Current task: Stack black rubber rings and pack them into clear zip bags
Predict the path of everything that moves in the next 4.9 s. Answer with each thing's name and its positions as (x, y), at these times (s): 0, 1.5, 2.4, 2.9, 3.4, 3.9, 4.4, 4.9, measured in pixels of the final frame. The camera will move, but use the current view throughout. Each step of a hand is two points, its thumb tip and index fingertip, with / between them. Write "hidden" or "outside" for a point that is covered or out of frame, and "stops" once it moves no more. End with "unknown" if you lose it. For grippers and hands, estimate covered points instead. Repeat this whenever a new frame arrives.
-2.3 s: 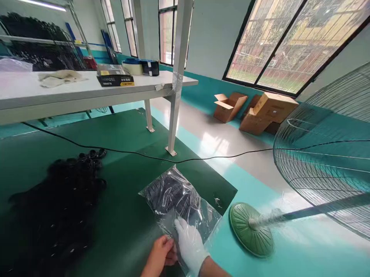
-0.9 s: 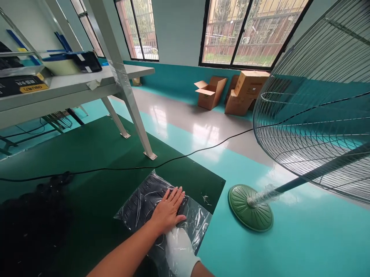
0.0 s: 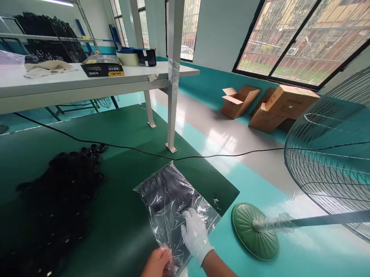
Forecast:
clear zip bag of black rings: (175, 212) (134, 261) stops
stack of black rubber rings: hidden hidden (53, 250) outside outside outside outside outside
left hand: (173, 248)/(166, 260) outside outside outside outside outside outside outside
right hand: (187, 225)/(183, 214) outside outside outside/(97, 276) outside outside outside outside

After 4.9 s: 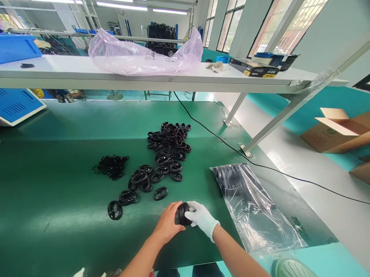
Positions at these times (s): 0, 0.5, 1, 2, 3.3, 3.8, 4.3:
stack of black rubber rings: (184, 214) (184, 213) (184, 214) (182, 209) (183, 210) (182, 210) (183, 206)
black oval rubber ring: (161, 193) (162, 193) (171, 214) hidden hidden hidden hidden
black oval rubber ring: (114, 210) (114, 210) (114, 210) (114, 210) (163, 218) (170, 212) hidden
left hand: (183, 228)/(182, 202) (163, 200)/(162, 191) (169, 225)/(170, 199) (178, 226)/(179, 199) (169, 205)/(159, 212) (169, 227)/(170, 201) (180, 223)/(176, 199)
right hand: (187, 214)/(185, 204) (183, 216)/(185, 204) (184, 216)/(185, 206) (179, 209)/(186, 202) (179, 210)/(185, 203) (179, 210)/(186, 202) (182, 208)/(188, 200)

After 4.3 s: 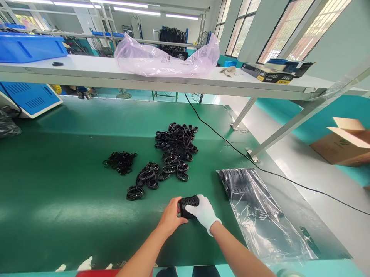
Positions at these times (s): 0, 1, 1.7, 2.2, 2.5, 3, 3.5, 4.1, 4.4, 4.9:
stack of black rubber rings: (189, 206) (188, 208) (188, 208) (186, 208) (186, 208) (186, 209) (188, 209) (184, 206) (183, 203) (213, 210)
black oval rubber ring: (135, 192) (132, 194) (170, 211) hidden hidden hidden hidden hidden hidden hidden
left hand: (186, 222)/(182, 199) (124, 197)/(130, 194) (168, 220)/(169, 197) (178, 224)/(178, 201) (178, 223)/(178, 201) (180, 225)/(178, 204) (181, 227)/(177, 205) (177, 222)/(177, 204) (177, 219)/(177, 201) (204, 218)/(200, 198)
right hand: (188, 207)/(193, 200) (184, 210)/(194, 200) (184, 209)/(193, 201) (185, 209)/(193, 200) (184, 209)/(193, 200) (182, 213)/(196, 193) (198, 195)/(198, 192) (178, 215)/(197, 193) (179, 211)/(196, 192) (209, 222)/(228, 202)

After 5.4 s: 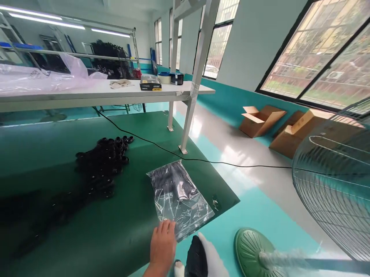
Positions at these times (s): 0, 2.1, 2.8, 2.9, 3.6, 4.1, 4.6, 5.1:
clear zip bag of black rings: (179, 199) (175, 197) (173, 199) stops
stack of black rubber rings: (196, 258) (167, 201) (164, 201) (164, 202) (164, 202) (162, 199) stops
right hand: (195, 270)/(199, 232) (172, 209)/(172, 194) (175, 203)/(172, 193) (174, 200)/(170, 191) (173, 214)/(167, 212) (161, 219)/(156, 217) (157, 221)/(153, 219) (169, 213)/(161, 205)

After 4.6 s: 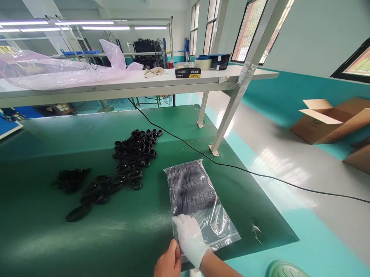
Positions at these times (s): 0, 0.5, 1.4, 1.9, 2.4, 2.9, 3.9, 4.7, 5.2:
left hand: (175, 264)/(179, 261) (188, 217)/(187, 198) (189, 214)/(191, 196) (186, 212)/(190, 196) (187, 204)/(192, 190) (188, 205)/(192, 191) (187, 243)/(185, 259) (185, 244)/(183, 260) (167, 204)/(164, 214)
right hand: (180, 227)/(175, 222) (193, 223)/(185, 211) (196, 211)/(190, 198) (195, 211)/(190, 199) (202, 217)/(191, 201) (200, 219)/(191, 200) (195, 221)/(188, 216) (185, 226)/(177, 221) (186, 227)/(178, 211)

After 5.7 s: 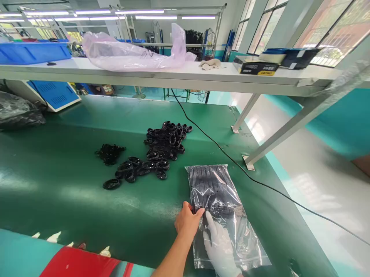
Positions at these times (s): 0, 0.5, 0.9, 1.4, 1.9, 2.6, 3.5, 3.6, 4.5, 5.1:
clear zip bag of black rings: (220, 213) (219, 213) (220, 211) (220, 211) (221, 209) (222, 211) (230, 221) (226, 224) (180, 190) (180, 190)
black oval rubber ring: hidden hidden hidden hidden hidden (161, 174) (161, 174) (161, 174) (159, 171) (164, 206)
left hand: (201, 207)/(192, 211) (195, 199)/(190, 205) (198, 193)/(190, 199) (205, 195)/(197, 192) (201, 197)/(192, 198) (188, 199)/(186, 204) (165, 204)/(165, 206) (152, 203)/(153, 206) (139, 196)/(141, 198) (147, 193)/(144, 194)
right hand: (207, 231)/(208, 212) (206, 228)/(203, 209) (211, 233)/(209, 212) (213, 232)/(211, 209) (213, 230)/(209, 210) (267, 260)/(259, 253) (275, 271)/outside (246, 254)/(251, 272) (167, 169)/(161, 163) (174, 206)/(163, 195)

